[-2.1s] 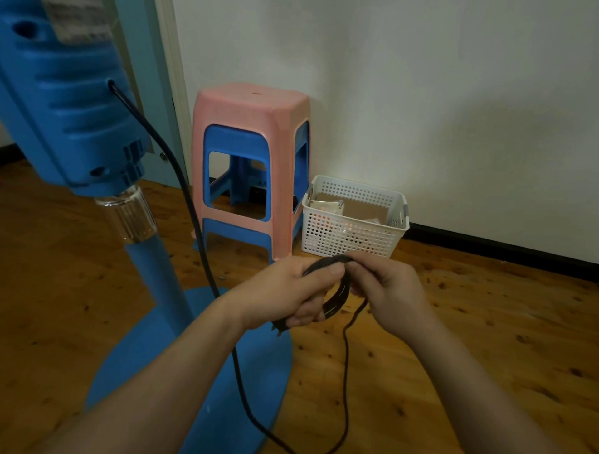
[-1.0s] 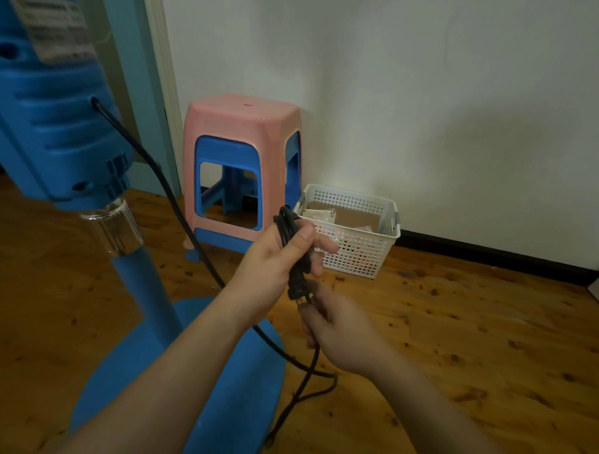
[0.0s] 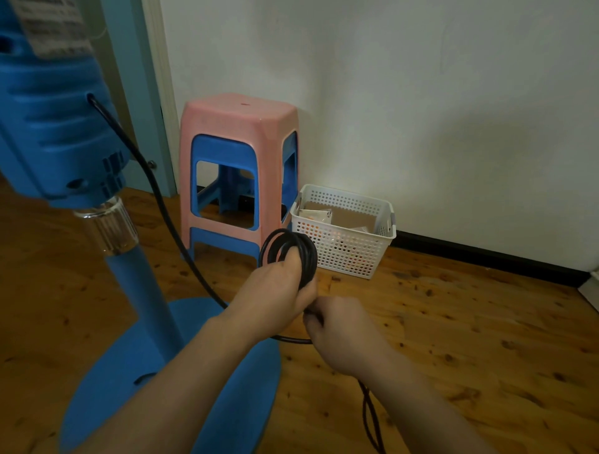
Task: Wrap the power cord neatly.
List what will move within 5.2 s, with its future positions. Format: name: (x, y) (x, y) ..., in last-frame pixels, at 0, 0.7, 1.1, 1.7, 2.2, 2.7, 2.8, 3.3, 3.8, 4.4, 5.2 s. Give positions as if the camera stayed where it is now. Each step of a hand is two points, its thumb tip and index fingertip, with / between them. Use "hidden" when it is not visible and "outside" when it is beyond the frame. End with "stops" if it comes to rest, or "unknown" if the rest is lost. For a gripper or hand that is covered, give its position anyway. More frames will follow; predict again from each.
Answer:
black power cord: (305, 255) (302, 278) (283, 254) (259, 267) (319, 266) (299, 256) (290, 248) (284, 239) (295, 259) (293, 254) (256, 237)
left hand: (314, 275)/(304, 261) (299, 317)/(301, 295) (299, 282)/(282, 263) (282, 225)/(272, 252) (306, 239)/(297, 261) (311, 227)/(315, 212) (300, 218)/(304, 205) (302, 257)/(311, 238) (298, 289)/(298, 282) (293, 292)/(291, 265) (283, 237)/(275, 258)
right hand: (308, 308)/(305, 317) (299, 316)/(295, 317) (303, 326)/(301, 298) (316, 290)/(316, 294) (339, 269)/(326, 281) (291, 308)/(289, 301) (278, 325)/(279, 316) (290, 308)/(285, 293) (286, 305)/(299, 300) (296, 312)/(304, 299) (310, 287)/(305, 292)

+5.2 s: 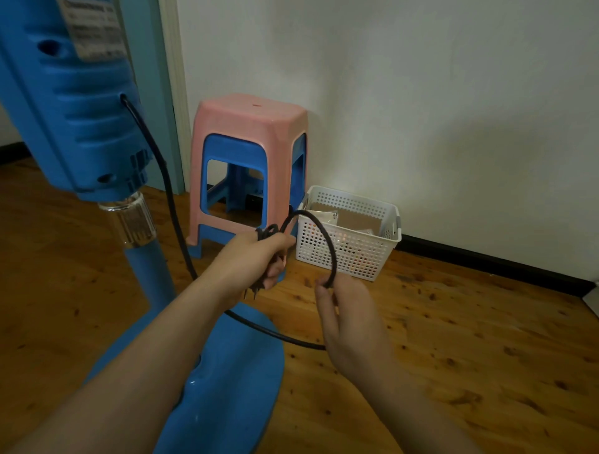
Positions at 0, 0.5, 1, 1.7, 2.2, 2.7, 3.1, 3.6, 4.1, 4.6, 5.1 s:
black power cord: (269, 234) (313, 255) (298, 254) (311, 247) (313, 252) (311, 260) (299, 248) (317, 231) (332, 262) (338, 246) (349, 263)
left hand: (295, 235)/(286, 255) (304, 225)/(296, 247) (311, 215)/(335, 210) (325, 264)/(314, 251) (324, 278)/(316, 254) (318, 292)/(308, 266) (308, 271)/(301, 269) (339, 258)/(322, 269) (338, 233)/(326, 259) (330, 219)/(327, 234) (342, 241)/(343, 260)
right hand: (320, 284)/(314, 289) (339, 278)/(337, 253) (312, 285)/(309, 283) (307, 304)/(302, 289) (337, 291)/(324, 280) (330, 287)/(329, 264) (335, 264)/(330, 247) (362, 244)/(349, 227) (356, 229)/(346, 214) (318, 256)/(335, 209) (324, 239)/(335, 203)

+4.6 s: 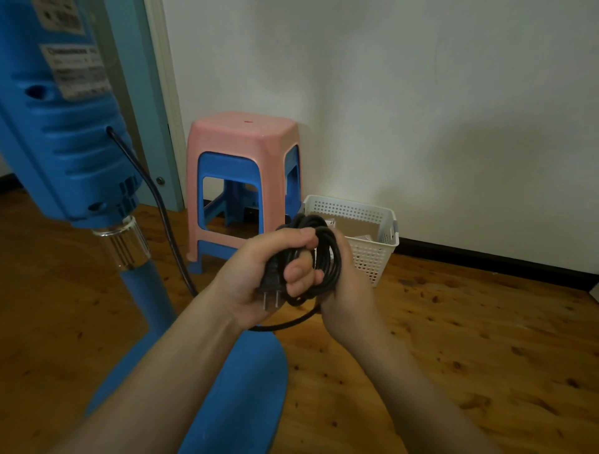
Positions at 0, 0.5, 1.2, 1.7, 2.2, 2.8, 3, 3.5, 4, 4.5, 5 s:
black power cord: (326, 257) (336, 274) (331, 268) (288, 246) (253, 211) (224, 147) (224, 140) (205, 110) (176, 97) (127, 111) (83, 68)
left hand: (314, 233)/(311, 248) (325, 254)/(327, 272) (315, 245)/(309, 272) (299, 210)/(307, 230) (265, 168)/(284, 166) (253, 154)/(277, 151) (253, 155)/(271, 145) (236, 150)/(226, 154) (214, 129)/(192, 166) (146, 147)/(97, 179) (73, 87)/(49, 157)
right hand: (309, 267)/(323, 220) (313, 251)/(323, 214) (338, 237)/(325, 252) (288, 263)/(279, 248) (256, 262)/(248, 224) (238, 245)/(221, 231) (246, 235)/(230, 211) (230, 202)/(232, 185) (212, 168)/(209, 156) (201, 124)/(195, 117) (164, 73)/(140, 31)

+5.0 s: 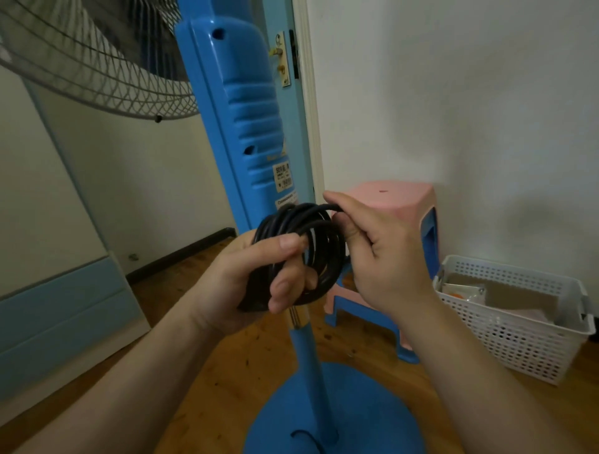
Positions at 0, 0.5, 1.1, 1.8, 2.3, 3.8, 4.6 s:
black power cord: (304, 223) (332, 187) (294, 197) (390, 250) (397, 297) (332, 264) (331, 274)
left hand: (304, 241)/(291, 280) (341, 202)/(349, 225) (327, 209)/(331, 237) (388, 286)/(384, 272) (357, 285)/(349, 297) (317, 285)/(303, 268) (303, 268)/(302, 279)
right hand: (343, 212)/(330, 188) (355, 233)/(340, 220) (376, 181)/(322, 194) (342, 176)/(345, 227) (351, 255)/(361, 255) (343, 268)/(338, 258) (338, 281)/(329, 264)

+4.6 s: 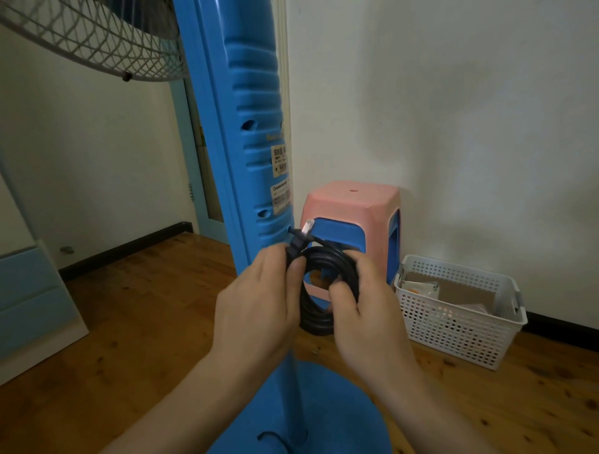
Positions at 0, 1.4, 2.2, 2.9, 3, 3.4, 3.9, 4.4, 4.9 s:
black power cord: (328, 264) (317, 288) (306, 250) (312, 254) (314, 255) stops
left hand: (301, 256)/(297, 269) (332, 247)/(333, 212) (274, 257)/(288, 239) (304, 271)/(303, 232) (295, 269)/(304, 233) (294, 258)/(307, 235) (293, 261)/(309, 237) (299, 256)/(314, 242) (300, 260)/(310, 241)
right hand: (333, 273)/(323, 255) (334, 213)/(305, 231) (350, 212)/(320, 232) (341, 224)/(312, 249) (332, 231)/(311, 252) (327, 243)/(313, 248) (338, 236)/(323, 259) (337, 241)/(327, 223) (336, 230)/(320, 239)

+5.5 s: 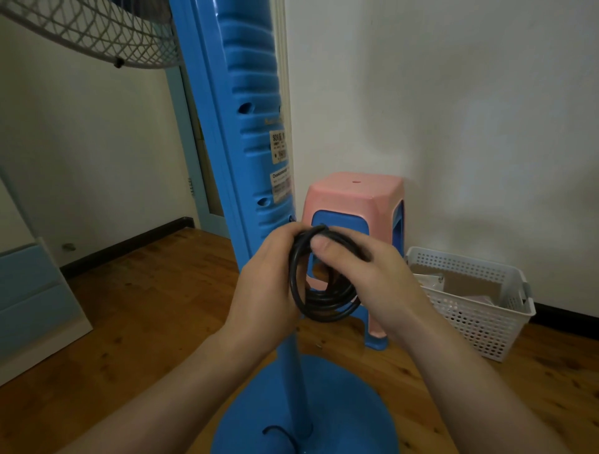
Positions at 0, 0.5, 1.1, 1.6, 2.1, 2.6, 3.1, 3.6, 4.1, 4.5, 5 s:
black power cord: (329, 281) (312, 248) (319, 253) (316, 254) (317, 261) (327, 263) (327, 264) (327, 266) (329, 263) (334, 258) (341, 257)
left hand: (314, 254)/(321, 225) (305, 253)/(305, 229) (299, 259)/(303, 235) (296, 261)/(307, 225) (297, 271)/(314, 228) (297, 266)/(311, 232) (302, 265)/(314, 237) (298, 271)/(322, 234) (296, 257)/(317, 212) (299, 249)/(313, 227) (303, 246)/(314, 229)
right hand: (313, 239)/(304, 237) (309, 255)/(303, 249) (313, 279)/(308, 239) (316, 281)/(304, 268) (315, 272)/(296, 267) (333, 241)/(308, 255) (335, 241)/(309, 245) (321, 243)/(303, 245) (328, 221)/(321, 221) (355, 204)/(350, 200) (373, 268)/(363, 253)

